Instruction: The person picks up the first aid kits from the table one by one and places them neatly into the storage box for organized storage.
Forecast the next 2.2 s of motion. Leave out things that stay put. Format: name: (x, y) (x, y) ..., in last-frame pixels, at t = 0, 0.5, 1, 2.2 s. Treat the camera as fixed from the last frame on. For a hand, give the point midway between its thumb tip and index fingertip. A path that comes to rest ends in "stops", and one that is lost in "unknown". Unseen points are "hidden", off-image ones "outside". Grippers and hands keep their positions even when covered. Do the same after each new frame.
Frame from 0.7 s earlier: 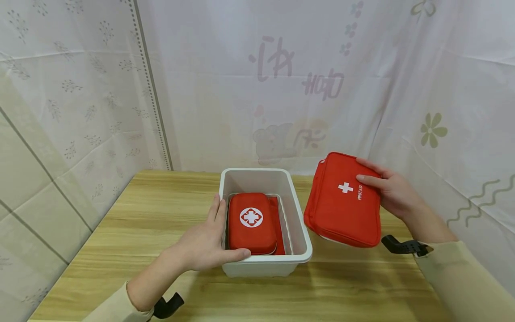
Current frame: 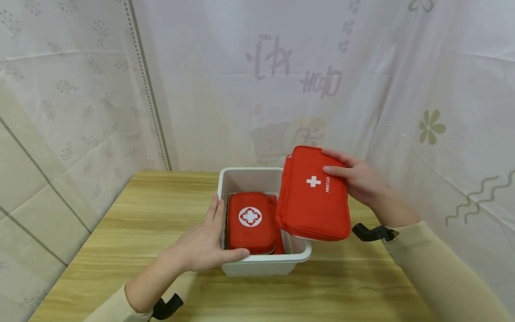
red rectangular first aid pouch with white cross: (314, 193) (286, 194) (263, 204) hidden
right hand: (332, 159) (302, 158) (274, 169) unknown

